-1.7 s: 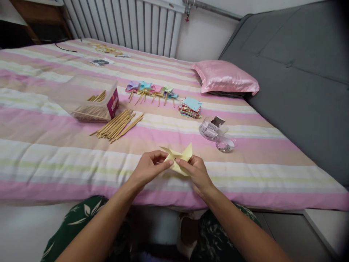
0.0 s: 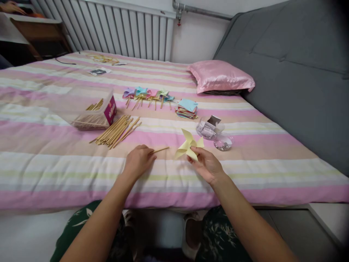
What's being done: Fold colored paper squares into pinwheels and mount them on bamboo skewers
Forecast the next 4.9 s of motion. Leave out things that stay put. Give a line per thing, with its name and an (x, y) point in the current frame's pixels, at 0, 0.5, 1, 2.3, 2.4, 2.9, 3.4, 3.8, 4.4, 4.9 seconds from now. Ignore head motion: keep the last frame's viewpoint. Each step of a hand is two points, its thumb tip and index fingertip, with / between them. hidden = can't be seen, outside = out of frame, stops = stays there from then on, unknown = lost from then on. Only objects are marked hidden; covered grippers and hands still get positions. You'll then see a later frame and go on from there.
yellow paper pinwheel: (189, 147) (183, 162) (173, 167) (173, 164) (173, 164) (173, 163) (172, 163) (174, 163) (179, 158) (184, 151)
bamboo skewer: (157, 151) (163, 151) (165, 153) (167, 158) (167, 158) (167, 159) (167, 159) (166, 159) (160, 160) (166, 157)
left hand: (154, 155)/(154, 154) (160, 153)/(161, 152) (156, 156)/(162, 152) (157, 160)/(165, 157) (157, 160)/(165, 157) (156, 160)/(165, 157) (156, 160)/(165, 157) (156, 160)/(165, 158) (159, 160)/(165, 161) (157, 160)/(161, 161)
right hand: (192, 148)/(195, 149) (183, 162)/(183, 160) (181, 165)/(179, 163) (182, 165)/(181, 163) (182, 165)/(181, 163) (182, 165)/(181, 164) (182, 165)/(181, 164) (183, 164)/(182, 162) (183, 159)/(185, 155) (186, 152)/(187, 147)

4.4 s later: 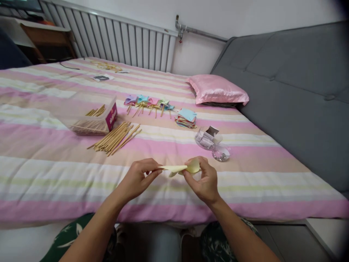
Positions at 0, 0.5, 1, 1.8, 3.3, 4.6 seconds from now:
yellow paper pinwheel: (181, 168) (186, 161) (189, 161) (181, 152) stops
bamboo skewer: (162, 169) (168, 166) (169, 166) (164, 159) stops
left hand: (161, 169)/(167, 170) (159, 169)/(163, 170) (160, 168)/(164, 173) (156, 164)/(159, 169) stops
right hand: (185, 170)/(187, 166) (189, 162)/(189, 157) (189, 162)/(188, 162) (194, 156)/(193, 156) (196, 157)/(187, 152) (199, 155)/(190, 150)

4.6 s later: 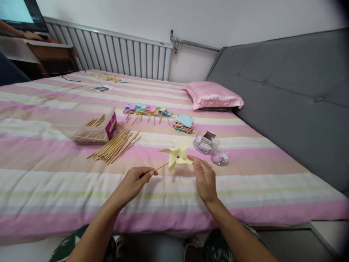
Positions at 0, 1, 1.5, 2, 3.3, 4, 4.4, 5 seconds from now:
yellow paper pinwheel: (178, 156) (186, 164) (186, 164) (186, 165) (181, 155) (152, 140) (151, 137) (154, 139)
bamboo skewer: (162, 167) (168, 173) (167, 173) (168, 174) (166, 166) (148, 165) (149, 164) (156, 167)
left hand: (155, 172)/(158, 177) (161, 177)/(164, 182) (161, 177)/(164, 181) (162, 178)/(165, 182) (159, 174)/(163, 176) (153, 167)/(154, 168) (154, 168)/(156, 170) (155, 166)/(155, 164)
right hand: (196, 161)/(188, 156) (187, 165)/(186, 162) (186, 165)/(185, 163) (187, 165)/(186, 163) (187, 165)/(187, 168) (169, 178)/(169, 178) (150, 189)/(147, 183) (155, 185)/(152, 187)

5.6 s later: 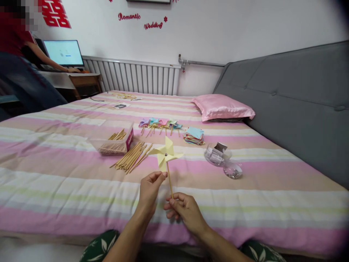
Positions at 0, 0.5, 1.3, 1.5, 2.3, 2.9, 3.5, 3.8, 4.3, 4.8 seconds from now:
yellow paper pinwheel: (166, 154) (167, 155) (170, 154) (180, 150) (176, 154) (196, 164) (203, 169) (204, 170) (205, 170) (186, 158)
bamboo skewer: (170, 178) (171, 179) (173, 177) (180, 174) (176, 177) (186, 179) (194, 185) (195, 187) (196, 187) (182, 177)
left hand: (168, 174)/(166, 175) (160, 170)/(158, 171) (156, 168)/(156, 168) (175, 177)/(174, 177) (180, 177)/(183, 176) (187, 184)/(192, 184) (193, 190)/(198, 191) (195, 192)/(199, 192) (196, 193)/(200, 193) (184, 181)/(188, 183)
right hand: (170, 197)/(167, 201) (170, 197)/(168, 200) (172, 195)/(169, 199) (177, 190)/(173, 193) (172, 196)/(168, 202) (201, 173)/(200, 168) (206, 171)/(204, 166) (206, 171)/(204, 168) (205, 172)/(205, 171) (208, 170)/(202, 167)

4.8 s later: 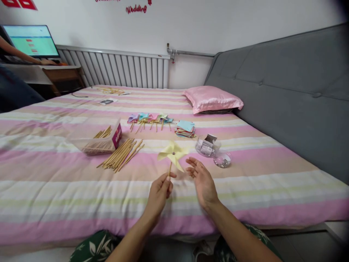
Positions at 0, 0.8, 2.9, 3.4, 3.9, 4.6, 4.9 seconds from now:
yellow paper pinwheel: (173, 153) (153, 149) (116, 117) (120, 119) (122, 121) stops
bamboo skewer: (170, 172) (157, 172) (118, 127) stops
left hand: (172, 176)/(176, 177) (158, 172)/(164, 171) (142, 189)/(145, 177) unknown
right hand: (195, 164)/(190, 160) (156, 194)/(157, 194) (113, 132)/(117, 132) unknown

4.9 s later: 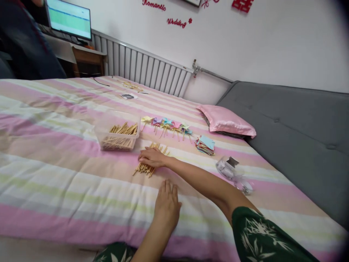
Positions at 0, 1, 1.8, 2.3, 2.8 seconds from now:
left hand: (177, 202)/(175, 186) (179, 183)/(178, 182) stops
right hand: (140, 161)/(139, 161) (204, 140)/(207, 138) stops

